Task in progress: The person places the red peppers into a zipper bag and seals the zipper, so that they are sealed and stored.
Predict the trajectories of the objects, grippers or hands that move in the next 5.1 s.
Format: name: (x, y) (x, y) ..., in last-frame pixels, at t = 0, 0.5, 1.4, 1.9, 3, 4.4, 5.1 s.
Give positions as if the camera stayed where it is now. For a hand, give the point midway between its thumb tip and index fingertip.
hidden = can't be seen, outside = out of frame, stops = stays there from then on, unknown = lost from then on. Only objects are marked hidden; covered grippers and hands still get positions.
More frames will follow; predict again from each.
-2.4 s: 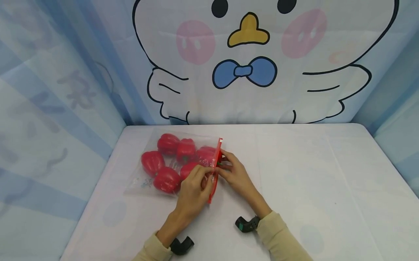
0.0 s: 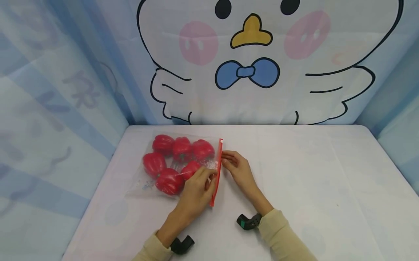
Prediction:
left hand: (219, 177) (212, 162) (216, 129) (219, 134) (221, 138) (220, 142) (220, 145)
right hand: (223, 156) (232, 148) (224, 140) (223, 140) (221, 142) (220, 152) (221, 152)

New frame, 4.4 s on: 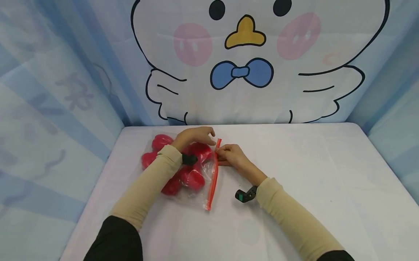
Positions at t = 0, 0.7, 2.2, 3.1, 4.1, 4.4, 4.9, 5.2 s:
right hand: (216, 151) (218, 152) (217, 151) (218, 152) (216, 170) (216, 177) (216, 183) (218, 183)

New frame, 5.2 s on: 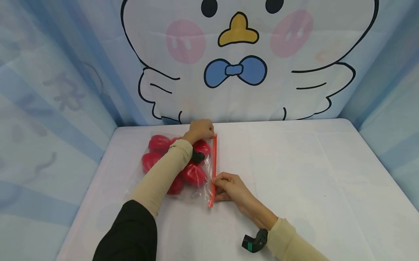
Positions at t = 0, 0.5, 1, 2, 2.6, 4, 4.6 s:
left hand: (215, 137) (216, 136) (225, 151) (221, 169) stops
right hand: (214, 182) (214, 182) (216, 180) (220, 179) (220, 178) (220, 184) (221, 190)

